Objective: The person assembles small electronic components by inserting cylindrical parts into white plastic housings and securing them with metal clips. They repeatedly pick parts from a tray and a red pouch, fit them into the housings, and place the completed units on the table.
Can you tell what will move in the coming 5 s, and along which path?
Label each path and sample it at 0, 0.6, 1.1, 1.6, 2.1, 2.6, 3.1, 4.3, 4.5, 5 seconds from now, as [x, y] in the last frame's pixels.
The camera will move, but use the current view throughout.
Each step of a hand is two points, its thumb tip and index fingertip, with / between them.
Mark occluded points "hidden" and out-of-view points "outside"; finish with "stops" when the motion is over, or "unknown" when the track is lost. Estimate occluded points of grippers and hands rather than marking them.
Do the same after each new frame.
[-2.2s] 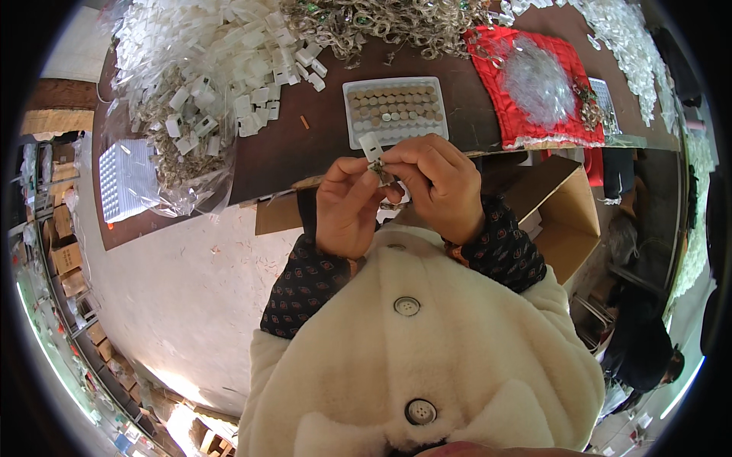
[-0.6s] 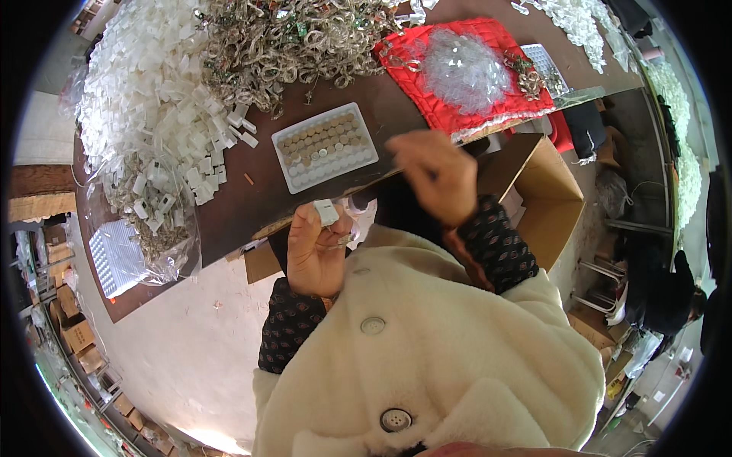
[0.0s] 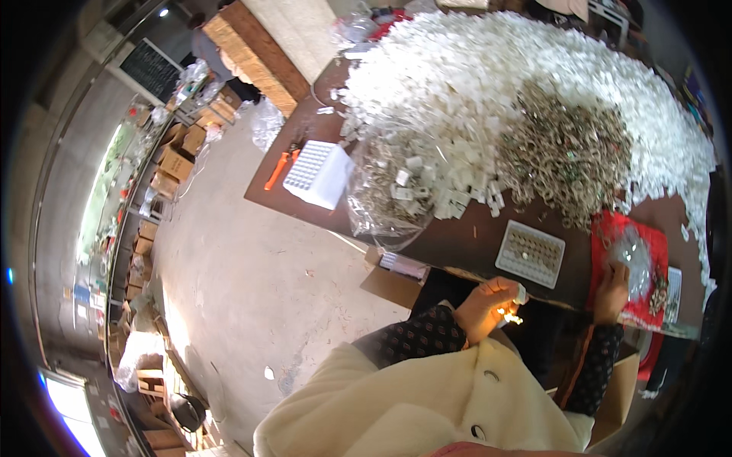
white plastic battery housing with LED wire string: [520, 295] [526, 299] [518, 298] [507, 310] [506, 303] [506, 300] hidden hidden hidden hidden
left hand: [512, 291]/[517, 292] [519, 294]/[522, 293] [513, 291]/[517, 290] [500, 300]/[505, 296] [498, 299]/[502, 292] [498, 295]/[508, 288] [502, 288]/[513, 289] [500, 213]/[482, 211] [497, 206]/[483, 206] [490, 208]/[478, 207]
right hand: [612, 268]/[612, 265] [616, 282]/[617, 274] [531, 300]/[527, 295] [518, 314]/[516, 305] [519, 310]/[521, 301] [549, 289]/[553, 280] [610, 244]/[616, 233] [539, 295]/[540, 284] [540, 292]/[542, 283] [530, 297]/[532, 288]

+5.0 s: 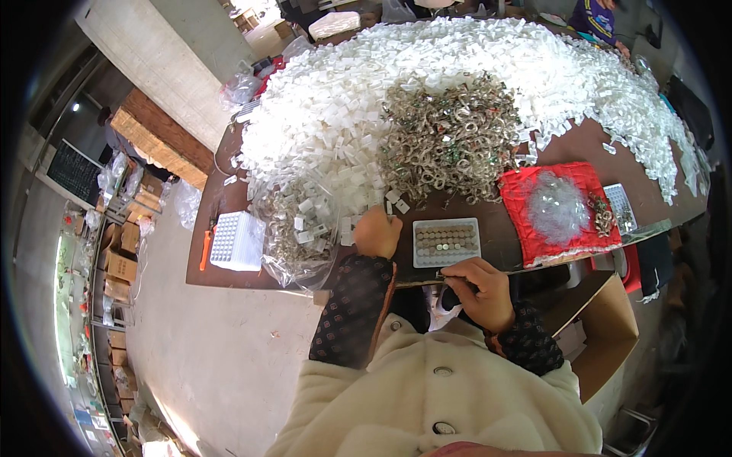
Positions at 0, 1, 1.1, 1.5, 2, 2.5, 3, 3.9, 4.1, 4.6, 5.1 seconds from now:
white plastic hinged battery housing: hidden [413, 268] [411, 272] [410, 274] [407, 271] [402, 266] [390, 265] [416, 266] stops
coiled LED wire string with small circuit board: [440, 275] [431, 278] [429, 279] [426, 281] [440, 283] [427, 292] [411, 295] [423, 296] stops
left hand: [394, 216]/[384, 220] [415, 284]/[410, 268] [415, 285]/[407, 268] [414, 288]/[406, 273] [412, 282]/[398, 273] [400, 280]/[396, 272] [391, 276]/[390, 266] [410, 281]/[412, 270] [413, 282]/[415, 273] [407, 276]/[411, 271] [407, 280]/[411, 274]
right hand: [453, 279]/[449, 271] [437, 281]/[435, 271] [435, 282]/[433, 273] [430, 289]/[427, 276] [428, 284]/[430, 277] [423, 285]/[434, 275] [466, 260]/[463, 253] [430, 278]/[423, 271] [431, 274]/[422, 267] [445, 252]/[436, 242] [427, 274]/[424, 269]

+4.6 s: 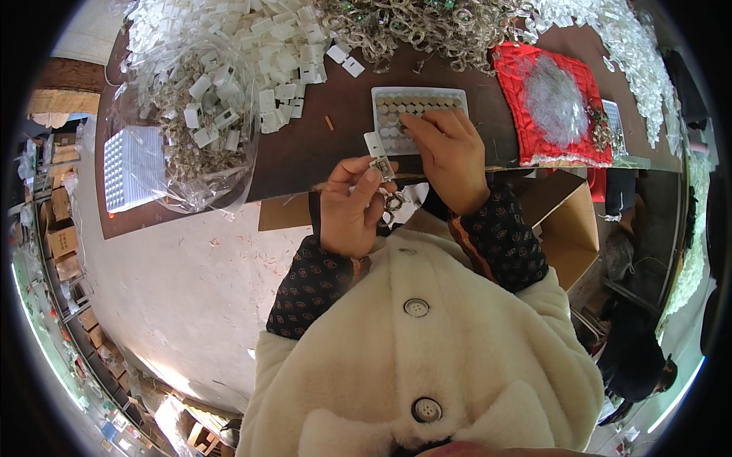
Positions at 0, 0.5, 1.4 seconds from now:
white plastic hinged battery housing: [379, 155] [380, 161] [390, 185]
coiled LED wire string with small circuit board: [390, 202] [393, 205] [397, 226]
left hand: [367, 170]/[371, 162] [369, 177]/[374, 167] [365, 183]/[376, 181]
right hand: [420, 134]/[409, 120] [402, 170]/[400, 165] [403, 200]/[399, 186]

